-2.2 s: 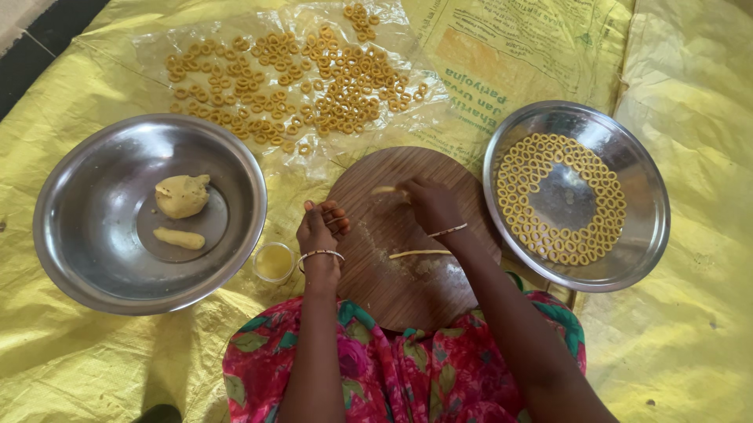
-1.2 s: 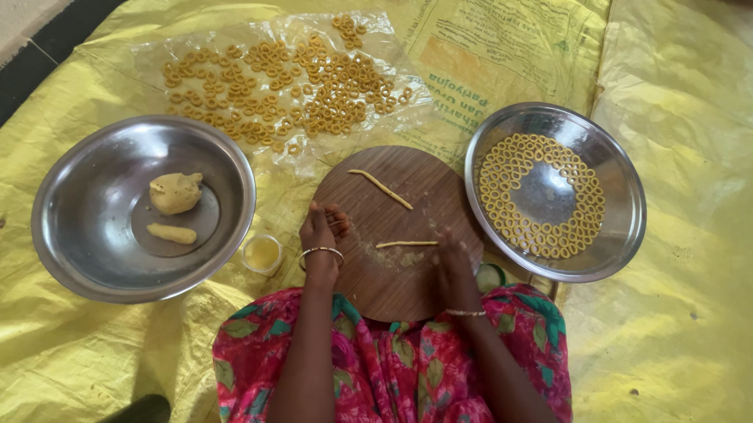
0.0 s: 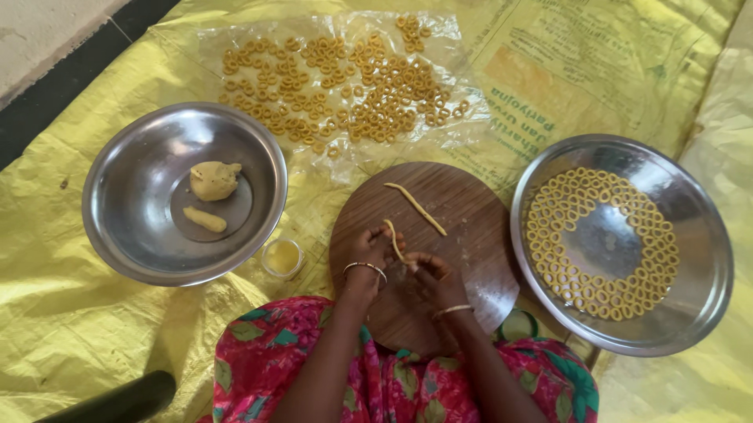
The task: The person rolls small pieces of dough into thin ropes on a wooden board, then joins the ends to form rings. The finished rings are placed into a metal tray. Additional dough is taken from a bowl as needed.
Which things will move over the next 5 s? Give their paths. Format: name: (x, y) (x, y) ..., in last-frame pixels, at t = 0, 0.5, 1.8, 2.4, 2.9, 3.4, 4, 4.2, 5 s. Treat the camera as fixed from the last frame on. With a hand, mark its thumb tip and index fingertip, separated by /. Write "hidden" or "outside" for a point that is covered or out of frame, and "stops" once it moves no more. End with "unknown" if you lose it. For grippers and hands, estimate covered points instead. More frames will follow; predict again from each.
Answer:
short dough strand: (395, 243) (400, 252) (405, 250) (408, 246) (405, 255) (412, 260) hidden hidden (402, 251)
left hand: (388, 231)/(389, 230) (397, 237)/(391, 237) (407, 249)/(400, 244) (402, 247)/(397, 242) (403, 256)/(398, 248) (400, 265)/(396, 258) (393, 249)/(389, 246) (385, 243)/(381, 240) (393, 246)/(395, 246)
right hand: (413, 266)/(409, 256) (412, 254)/(412, 246) (419, 255)/(412, 241) (419, 249)/(417, 242) (410, 256)/(408, 254) (416, 261)/(414, 260) (420, 253)/(417, 253) (426, 246)/(430, 240) (406, 252)/(408, 243)

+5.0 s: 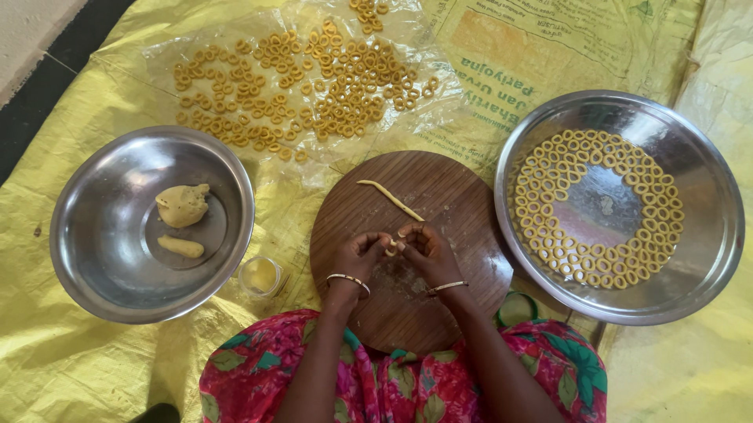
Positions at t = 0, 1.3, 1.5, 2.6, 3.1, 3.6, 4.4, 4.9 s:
short dough strand: (395, 244) (398, 249) (399, 248) (427, 235) (410, 244) (410, 238) (406, 244) (407, 246)
right hand: (400, 244)/(402, 234) (406, 240)/(404, 228) (405, 238)/(402, 228) (437, 236)/(440, 227) (422, 249)/(416, 242) (422, 238)/(413, 232) (416, 239)/(413, 231) (416, 242)/(417, 231)

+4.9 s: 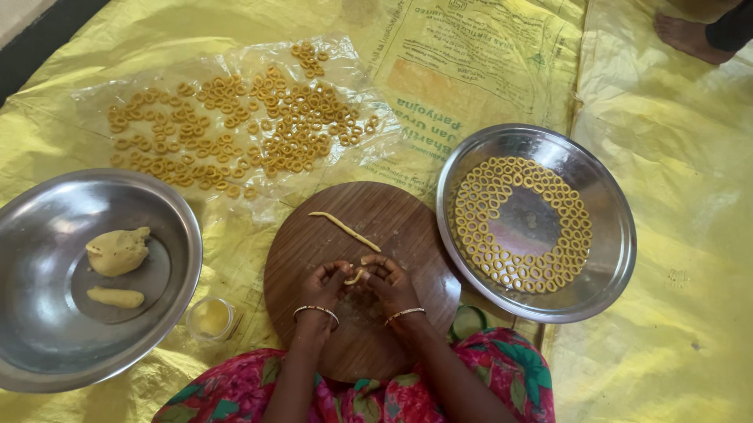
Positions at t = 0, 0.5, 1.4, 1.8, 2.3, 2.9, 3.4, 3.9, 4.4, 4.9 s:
short dough strand: (355, 277) (350, 274) (354, 278) (357, 276) (350, 273) (346, 272) (350, 274) (355, 274) (382, 247) (499, 237)
left hand: (345, 267)/(346, 266) (343, 263)/(345, 263) (349, 269)/(352, 271) (348, 269)/(347, 267) (343, 265)/(345, 264) (344, 265)/(341, 260) (343, 266)/(345, 264) (343, 267)/(346, 268) (352, 273)/(347, 261) (350, 282)/(349, 276)
right hand: (365, 272)/(364, 262) (359, 269)/(360, 252) (358, 269)/(364, 243) (367, 258)/(363, 247) (361, 266)/(357, 258) (358, 268)/(354, 260) (360, 267)/(357, 257) (361, 270)/(357, 263) (392, 251)/(395, 242) (505, 239)/(508, 236)

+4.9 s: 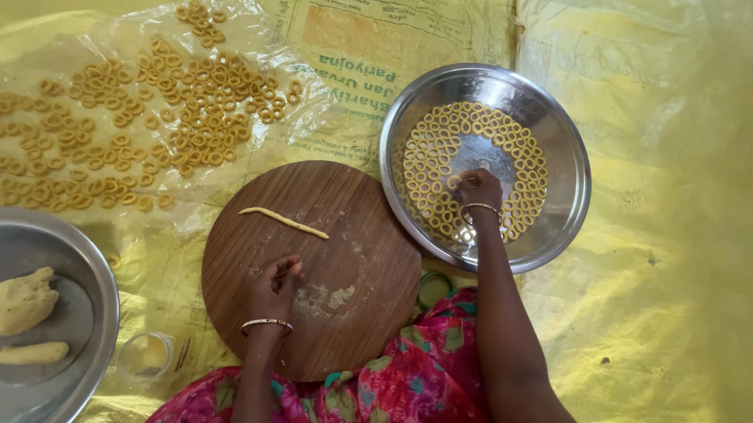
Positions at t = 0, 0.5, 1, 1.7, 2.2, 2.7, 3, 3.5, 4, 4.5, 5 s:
small dough ring: hidden hidden hidden hidden hidden (266, 271) (262, 271) (295, 258) (302, 260) stops
left hand: (298, 268)/(297, 260) (296, 269)/(296, 262) (297, 270)/(297, 263) (296, 270)/(296, 262) (296, 269)/(297, 261) (258, 271)/(252, 265) (258, 268)/(250, 263) (292, 257)/(289, 250) (289, 253)/(296, 249) (294, 257)/(292, 251) (292, 258)/(297, 252)
right hand: (461, 182)/(464, 177) (454, 181)/(455, 179) (454, 183)/(458, 181) (458, 184)/(469, 174) (452, 185)/(467, 175) (409, 189)/(407, 174) (382, 206)/(382, 190) (315, 257)/(308, 243) (310, 255)/(305, 250) (311, 255)/(304, 251) (306, 262)/(304, 245)

